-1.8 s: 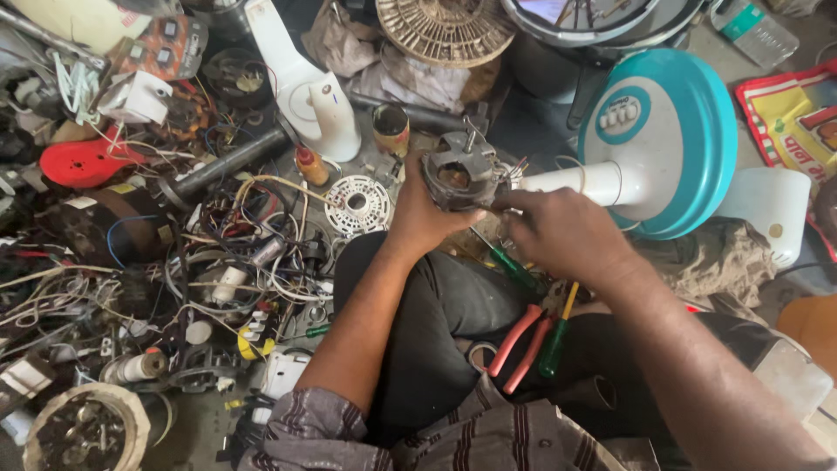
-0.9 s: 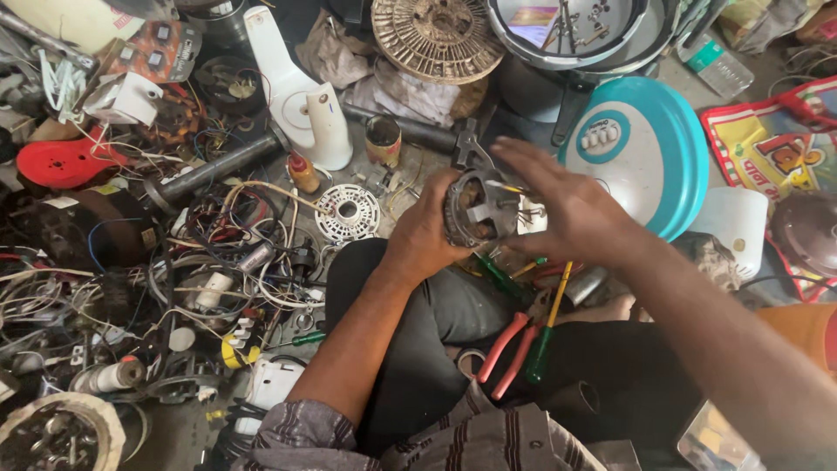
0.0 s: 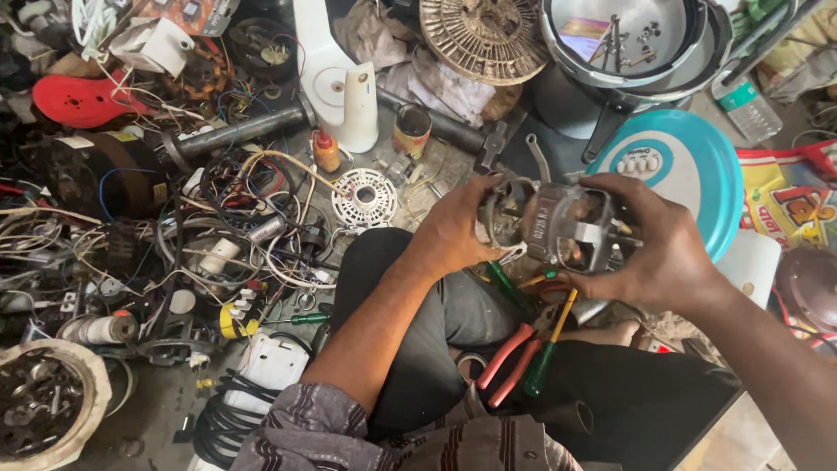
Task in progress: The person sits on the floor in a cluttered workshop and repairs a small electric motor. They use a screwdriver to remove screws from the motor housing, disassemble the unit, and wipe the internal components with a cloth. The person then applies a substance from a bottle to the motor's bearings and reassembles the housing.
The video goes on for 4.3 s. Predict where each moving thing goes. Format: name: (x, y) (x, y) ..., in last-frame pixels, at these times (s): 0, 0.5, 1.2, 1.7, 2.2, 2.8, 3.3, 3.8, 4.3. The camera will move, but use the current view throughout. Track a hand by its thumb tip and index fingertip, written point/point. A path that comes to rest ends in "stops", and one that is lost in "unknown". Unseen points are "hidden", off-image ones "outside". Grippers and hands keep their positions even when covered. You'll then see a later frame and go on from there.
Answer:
metal motor front end cover: (504, 216) (538, 208) (484, 164) (472, 164) stops
motor stator with copper windings: (547, 224) (586, 218) outside (690, 319) (613, 291) (606, 286) (590, 282) (557, 256) (549, 258)
motor rotor with steel shaft: hidden hidden hidden (686, 311) (588, 274) (581, 263) (564, 263) (530, 247) (524, 248)
metal motor rear end cover: (583, 230) (626, 227) outside (758, 332) (644, 312) (634, 304) (620, 303) (587, 268) (580, 271)
small yellow-handled screwdriver: hidden hidden hidden (643, 382) hidden hidden hidden (565, 361) (581, 406)
left hand: (508, 247)/(497, 178) (551, 256)/(549, 149) (491, 191)/(467, 129) (564, 251)/(555, 179) (641, 318)/(601, 243) (612, 303)/(584, 248) (589, 300)/(574, 249) (559, 267)/(540, 230) (545, 275)/(534, 231)
right hand: (573, 275)/(592, 180) (593, 271)/(637, 174) outside (771, 356)/(679, 291) (666, 321)/(609, 282) (657, 315)/(609, 275) (640, 311)/(612, 266) (569, 307)/(553, 313) (585, 318)/(580, 337)

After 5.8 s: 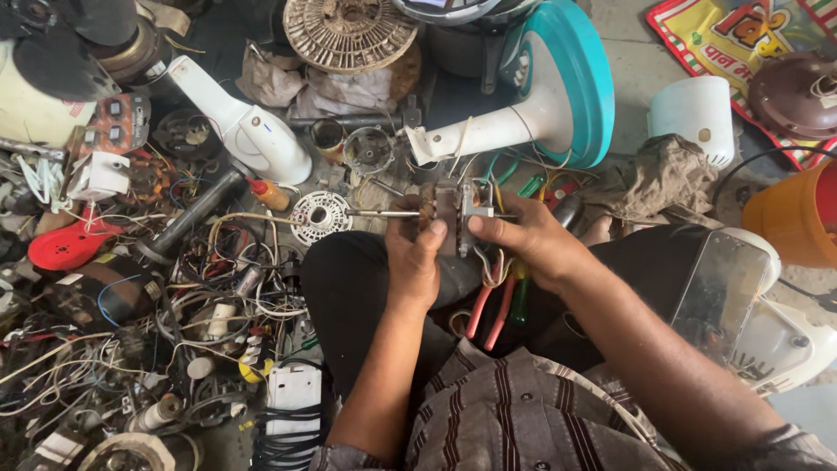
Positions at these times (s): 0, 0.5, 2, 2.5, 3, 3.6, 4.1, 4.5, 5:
motor stator with copper windings: (442, 217) (449, 218) (441, 215) (456, 210) (435, 218) (421, 210) (401, 206) (407, 211) (417, 212)
motor rotor with steel shaft: (416, 215) (420, 210) (408, 213) (421, 214) (396, 218) (503, 248) (469, 221) (448, 205) (460, 206)
metal motor rear end cover: (476, 216) (482, 220) (476, 209) (507, 209) (481, 218) (463, 233) (448, 203) (445, 202) (452, 206)
left hand: (437, 226)/(424, 198) (439, 226)/(422, 196) (437, 212)/(415, 195) (468, 220)/(427, 193) (420, 233)/(435, 185) (382, 196)/(416, 175) (360, 199)/(387, 174) (367, 206)/(390, 185) (380, 208)/(395, 191)
right hand: (477, 224)/(467, 202) (489, 232)/(482, 213) (490, 233)/(490, 197) (499, 259)/(509, 188) (460, 273)/(502, 195) (439, 285)/(492, 212) (451, 265)/(488, 183) (471, 241)/(486, 224) (462, 242)/(479, 177)

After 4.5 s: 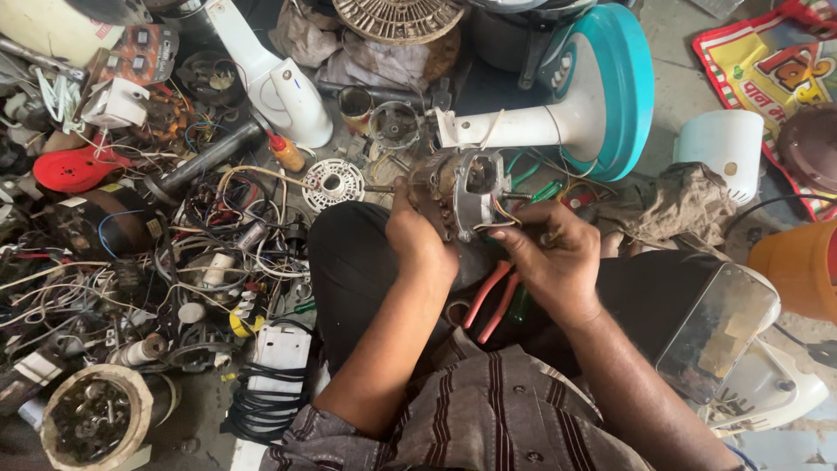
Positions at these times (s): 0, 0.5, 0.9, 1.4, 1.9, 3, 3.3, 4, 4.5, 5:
motor stator with copper windings: (437, 194) (446, 198) (452, 192) (456, 183) (456, 186) (446, 188) (441, 189) (441, 191) (446, 190) (366, 150)
motor rotor with steel shaft: (481, 194) (492, 198) (465, 195) (490, 195) (490, 198) (481, 194) (474, 193) (471, 198) (487, 200) (574, 236)
metal motor rear end cover: (479, 191) (484, 197) (495, 199) (508, 209) (509, 211) (502, 203) (497, 198) (495, 205) (508, 211) (603, 253)
small yellow-handled screwdriver: hidden hidden hidden (520, 269) (522, 276) (515, 295) (513, 300) (539, 273) (528, 270) (591, 309)
left hand: (399, 182)/(425, 165) (409, 186)/(428, 172) (405, 181)/(424, 176) (410, 152)/(430, 147) (420, 149)/(440, 143) (405, 163)/(426, 162) (398, 167)/(417, 156) (399, 168)/(420, 158) (402, 163)/(429, 157) (313, 135)/(374, 122)
right hand: (499, 233)/(517, 218) (490, 232)/(517, 172) (477, 229)/(487, 193) (512, 213)/(498, 210) (525, 206)/(508, 214) (498, 233)/(495, 246) (516, 234)/(510, 224) (538, 209)/(511, 195) (516, 215)/(497, 207) (628, 253)/(587, 236)

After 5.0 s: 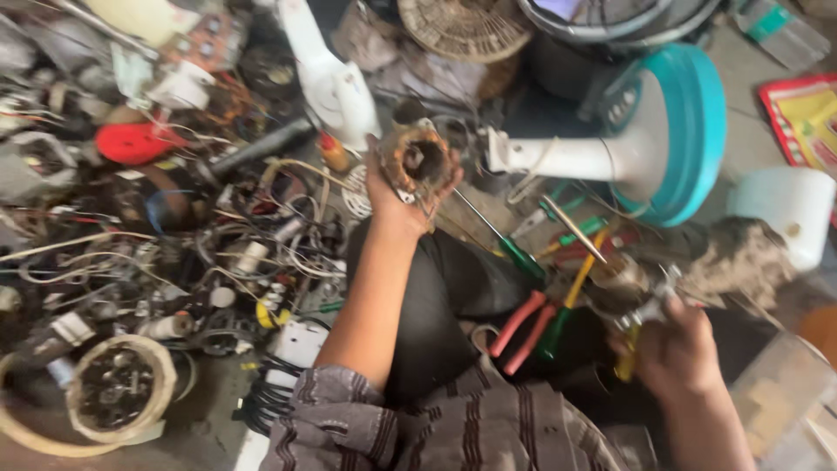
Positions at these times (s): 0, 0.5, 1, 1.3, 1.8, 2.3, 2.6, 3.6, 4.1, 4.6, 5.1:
motor stator with copper windings: (418, 161) (419, 142) (445, 9) outside outside (452, 4) stops
motor rotor with steel shaft: (617, 276) (590, 284) (581, 291) (600, 219) (630, 175) (598, 175) (596, 188) (601, 216) (581, 215) (585, 215) (590, 216)
metal motor rear end cover: (647, 298) (596, 308) (586, 315) (603, 243) (636, 200) (630, 193) (633, 213) (624, 240) (617, 236) (623, 240) (631, 244)
small yellow-handled screwdriver: (628, 355) (580, 362) (576, 320) (574, 292) (595, 248) (614, 274) (614, 282) (613, 307) hidden hidden hidden
left hand: (365, 138)/(427, 133) (371, 126)/(407, 115) outside/(434, 1) outside outside (599, 193)/(598, 149) (595, 212)/(595, 171) (604, 239)/(608, 189) (575, 225)/(559, 187) stops
right hand: (677, 304)/(631, 277) (623, 313)/(594, 301) (622, 323)/(576, 293) (636, 262)/(596, 245) (689, 212)/(614, 172) (614, 228)/(631, 163) (600, 273)/(661, 170) (630, 257)/(603, 204) (590, 281)/(630, 189) (582, 291)/(649, 190) (594, 291)/(645, 195)

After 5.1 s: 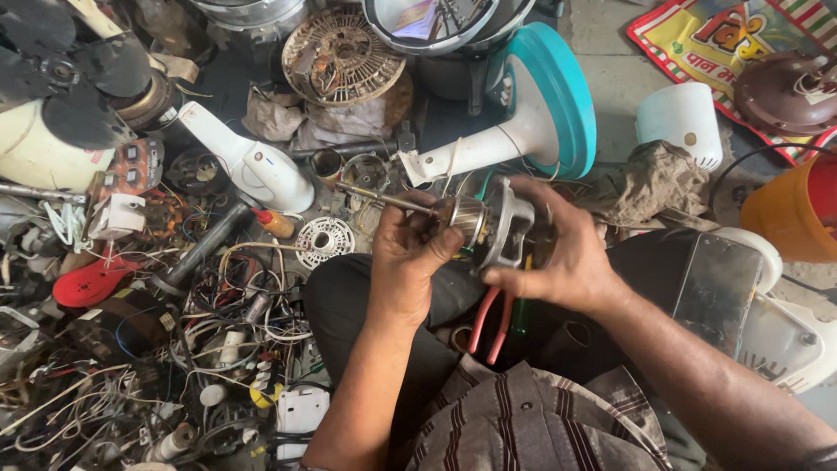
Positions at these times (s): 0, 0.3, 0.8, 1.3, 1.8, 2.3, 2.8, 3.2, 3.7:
motor rotor with steel shaft: (464, 220) (458, 226) (413, 258) (402, 233) (289, 196) (357, 173) (356, 178) (358, 179) (352, 174)
metal motor rear end cover: (507, 229) (499, 238) (449, 266) (429, 241) (574, 244) (495, 202) (482, 194) (486, 197) (495, 200)
small yellow-handled screwdriver: hidden hidden hidden hidden (542, 303) (481, 260) (465, 259) (467, 264) (474, 268)
left hand: (454, 233)/(433, 204) (449, 243)/(427, 210) (410, 272)/(399, 236) (407, 209)/(418, 215) (286, 178)/(291, 175) (380, 163)/(358, 164) (373, 176)/(365, 176) (368, 174)/(348, 174) (355, 163)/(342, 167)
right hand: (490, 282)/(506, 183) (486, 287)/(507, 184) (442, 301)/(443, 232) (412, 275)/(439, 199) (590, 249)/(569, 227) (541, 188)/(481, 185) (522, 174)/(472, 179) (526, 178)/(477, 185) (536, 181)/(479, 187)

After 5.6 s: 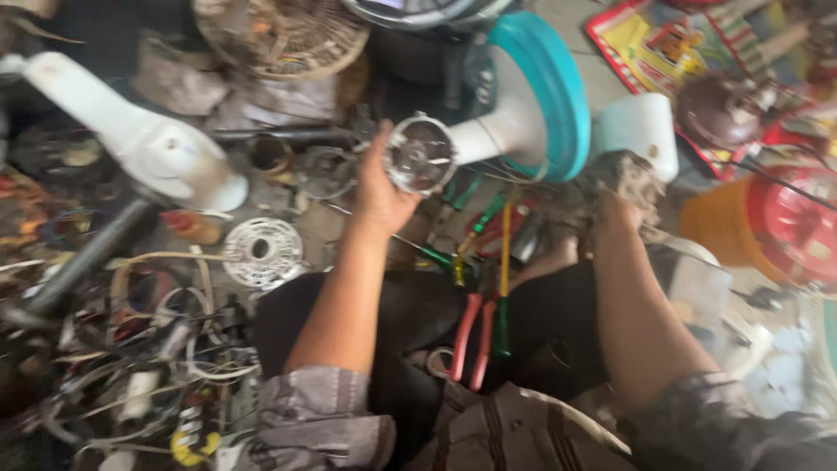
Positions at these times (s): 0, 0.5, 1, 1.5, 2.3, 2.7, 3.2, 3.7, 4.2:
metal motor rear end cover: (421, 154) (419, 159) (406, 176) (397, 158) (397, 150) (378, 153) (384, 159) (387, 156) (283, 126)
dirty brown wiping cloth: (617, 190) (539, 211) (503, 222) (478, 210) (491, 227) (512, 225) (490, 214) (504, 224) (612, 173)
left hand: (379, 125)/(410, 126) (392, 143)/(420, 140) (388, 154)/(414, 150) (363, 136)/(395, 116) (384, 148)/(396, 125) (331, 136)/(376, 113) (351, 139)/(388, 119) (343, 134)/(384, 114) (228, 130)/(271, 102)
right hand: (603, 182)/(604, 185) (458, 197)/(459, 169) (425, 193)/(415, 179) (493, 174)/(485, 175) (419, 195)/(412, 185) (538, 170)/(515, 166) (402, 182)/(408, 175) (557, 174)/(538, 169) (621, 178)/(657, 140)

